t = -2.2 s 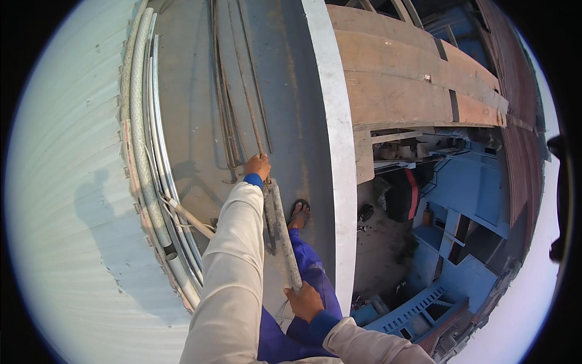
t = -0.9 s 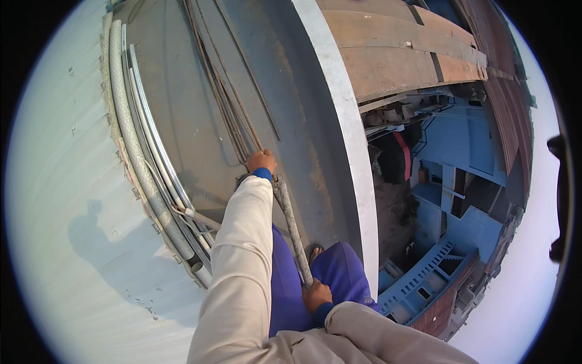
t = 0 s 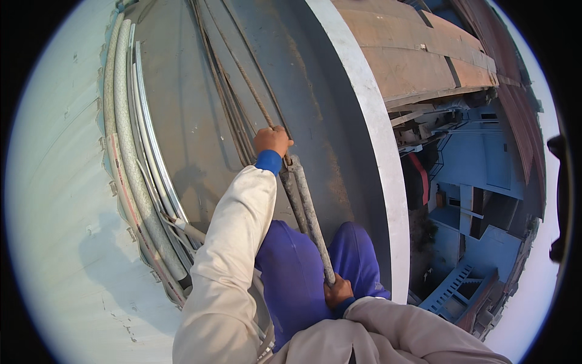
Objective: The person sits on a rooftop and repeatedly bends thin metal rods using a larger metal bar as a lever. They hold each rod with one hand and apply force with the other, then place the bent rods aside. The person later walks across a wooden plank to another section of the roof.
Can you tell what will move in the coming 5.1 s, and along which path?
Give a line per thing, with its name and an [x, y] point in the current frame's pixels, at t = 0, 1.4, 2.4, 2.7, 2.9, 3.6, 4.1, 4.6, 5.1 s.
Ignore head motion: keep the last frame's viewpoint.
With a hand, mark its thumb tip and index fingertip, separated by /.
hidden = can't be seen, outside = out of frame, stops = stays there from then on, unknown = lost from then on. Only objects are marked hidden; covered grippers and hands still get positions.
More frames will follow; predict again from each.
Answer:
light grey metal bending bar: [310, 216] [292, 227] [288, 218] [284, 206] [283, 201] [289, 201] [283, 193] [296, 199] [317, 177]
dark metal bending bar: [294, 200] [310, 219] [305, 228] [287, 208] [284, 203] [285, 202] [279, 199] [284, 200] [295, 204]
thin rusty rod with hooked end: [244, 76] [238, 54] [240, 57] [243, 60] [242, 60] [242, 59] [243, 53] [241, 49] [256, 67]
left hand: [287, 132]/[280, 137] [268, 137]/[270, 142] [268, 130]/[269, 136] [266, 126]/[269, 132] [264, 125]/[267, 131] [271, 122]/[274, 129] [261, 119]/[263, 121] [270, 118]/[271, 122] [273, 129]/[275, 138]
right hand: [323, 281]/[329, 280] [304, 285]/[311, 287] [300, 271]/[304, 270] [297, 254]/[301, 254] [293, 247]/[299, 245] [294, 243]/[306, 231] [292, 231]/[299, 233] [303, 245]/[306, 247] [320, 214]/[326, 219]

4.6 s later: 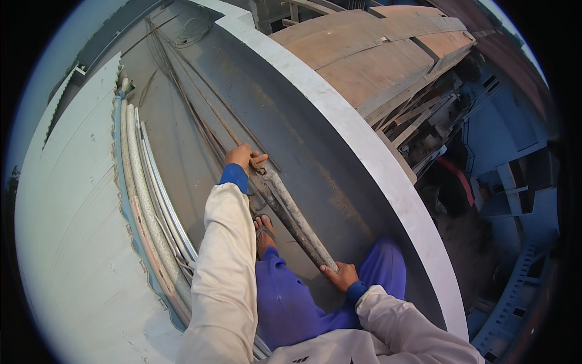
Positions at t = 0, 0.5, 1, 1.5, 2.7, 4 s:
light grey metal bending bar: [299, 218] [326, 197] [326, 200] [329, 184] [336, 193] [329, 201]
dark metal bending bar: [286, 221] [286, 215] [280, 219] [289, 217] [306, 211] [277, 208]
thin rusty rod with hooked end: [202, 96] [215, 104] [214, 126] [217, 104] [219, 95] [215, 89]
left hand: [246, 145]/[251, 149] [246, 150]/[252, 158] [226, 161]/[232, 172] [250, 143]/[256, 152] [269, 131]/[273, 134] [234, 136]/[235, 144]
right hand: [322, 267]/[331, 271] [341, 234]/[352, 240] [341, 238]/[349, 240] [372, 233]/[375, 232] [360, 231]/[362, 227] [283, 227]/[288, 227]

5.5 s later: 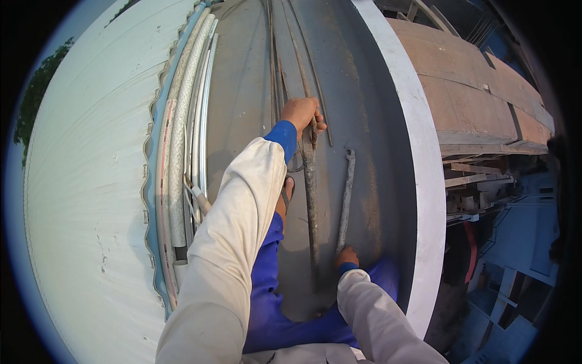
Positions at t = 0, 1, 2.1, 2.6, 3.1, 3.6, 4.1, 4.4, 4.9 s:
light grey metal bending bar: [346, 200] [392, 212] [347, 206] [339, 204] [335, 204] [329, 197] [313, 198] [342, 202] [344, 202]
dark metal bending bar: [311, 200] [326, 203] [321, 211] [320, 208] [318, 212] [317, 205] [315, 200] [309, 209] [278, 204]
thin rusty rod with hooked end: [297, 55] [275, 53] [287, 55] [294, 54] [300, 57] [310, 68] [332, 47] [332, 41] [282, 59]
left hand: [316, 104]/[316, 112] [332, 104]/[339, 114] [327, 102]/[334, 106] [327, 102]/[332, 107] [325, 101]/[326, 107] [324, 102]/[324, 108] [319, 102]/[316, 108] [307, 101]/[305, 108] [252, 115]/[250, 126]
right hand: [335, 255]/[349, 250] [406, 327]/[408, 333] [328, 282]/[339, 280] [321, 271]/[332, 276] [329, 271]/[334, 272] [327, 261]/[333, 262] [319, 264]/[325, 263] [332, 267]/[332, 268] [328, 238]/[341, 228]

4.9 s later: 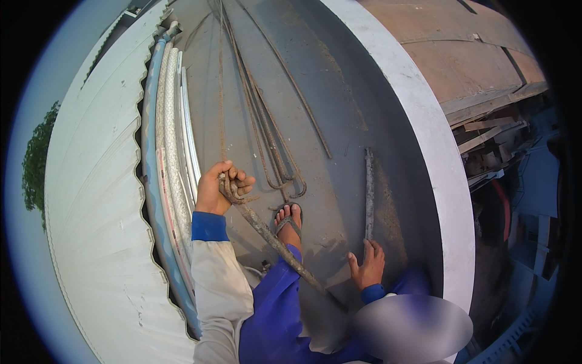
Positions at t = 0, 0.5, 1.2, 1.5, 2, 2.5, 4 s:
dark metal bending bar: [280, 248] [271, 247] [288, 249] [314, 249] [293, 249] [298, 235] [306, 230]
thin rusty rod with hooked end: [222, 100] [177, 138] [207, 145] [207, 153] stops
thin straight rusty rod: [296, 86] [296, 86] [296, 86] [296, 86] [296, 86] [296, 86] [281, 109]
left hand: [227, 161]/[228, 174] [203, 166]/[217, 176] [245, 157]/[279, 173] [246, 169]/[276, 173] [240, 174]/[257, 180] [270, 165]/[285, 164] [273, 150]/[298, 150]
right hand: [348, 259]/[361, 245] [287, 277]/[295, 277] [296, 282]/[308, 284] [303, 287]/[313, 292] [301, 248]/[311, 246] [329, 155]/[343, 152] [309, 230]/[314, 228]

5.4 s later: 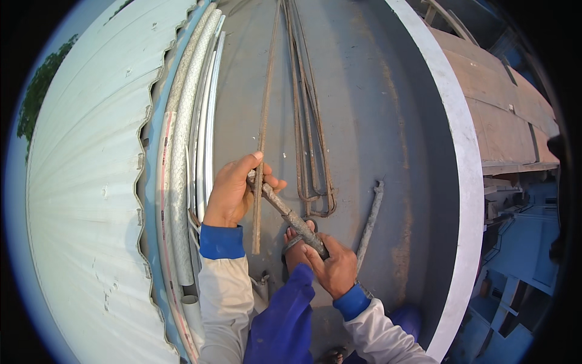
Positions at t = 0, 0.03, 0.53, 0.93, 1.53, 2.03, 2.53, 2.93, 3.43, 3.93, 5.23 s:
light grey metal bending bar: [368, 230] [368, 230] [368, 230] [368, 230] [368, 230] [405, 250] [387, 242] [368, 225] [374, 226] stops
dark metal bending bar: [310, 239] [311, 239] [318, 247] [345, 238] [348, 257] [351, 257] [353, 251] [341, 262] [306, 248] [311, 249] [341, 261]
thin straight rusty rod: [265, 118] [266, 117] [302, 115] [342, 110] [337, 110] [344, 82] [342, 70] [325, 78] [272, 110] [271, 111] [322, 88]
left hand: [255, 151]/[266, 167] [257, 151]/[268, 168] [304, 140]/[318, 141] [361, 139]/[362, 143] [351, 135]/[356, 138] [365, 131]/[371, 138] [366, 127]/[372, 135] [339, 132]/[345, 137] [271, 140]/[280, 144] [266, 140]/[275, 144] [328, 125]/[333, 127]
right hand: [304, 248]/[317, 237] [305, 249]/[318, 237] [310, 256]/[318, 247] [334, 253]/[337, 249] [341, 288]/[354, 286] [412, 297]/[422, 292] [384, 294]/[400, 281] [362, 285]/[374, 276] [301, 258]/[308, 240] [309, 257]/[317, 241] [356, 269]/[366, 261]

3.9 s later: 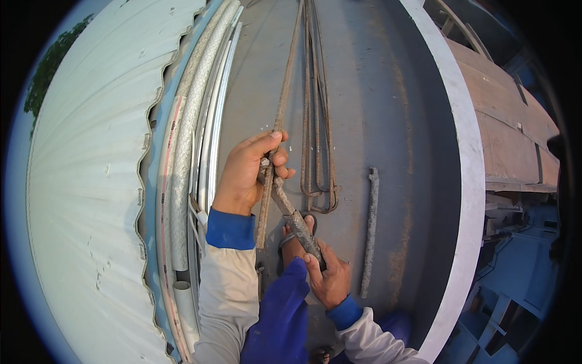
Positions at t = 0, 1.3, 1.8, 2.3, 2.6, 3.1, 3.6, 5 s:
light grey metal bending bar: [371, 233] [371, 233] [394, 258] [457, 315] [532, 247] [518, 142] [521, 166] [543, 276]
dark metal bending bar: [309, 246] [338, 261] [312, 253] [339, 256] [344, 253] hidden hidden hidden
thin straight rusty rod: [282, 105] [343, 89] [347, 36] [352, 66] [351, 74] [367, 75] [366, 73] [378, 64]
left hand: [275, 132]/[284, 137] [337, 124]/[342, 127] [312, 105]/[317, 108] [357, 118]/[359, 125] [365, 123]/[368, 133] [393, 124]/[399, 137] [396, 126]/[398, 139] [410, 129]/[408, 140]
right hand: [306, 255]/[315, 240] [351, 272]/[362, 265] [368, 297]/[379, 288] [480, 289]/[481, 291] unknown

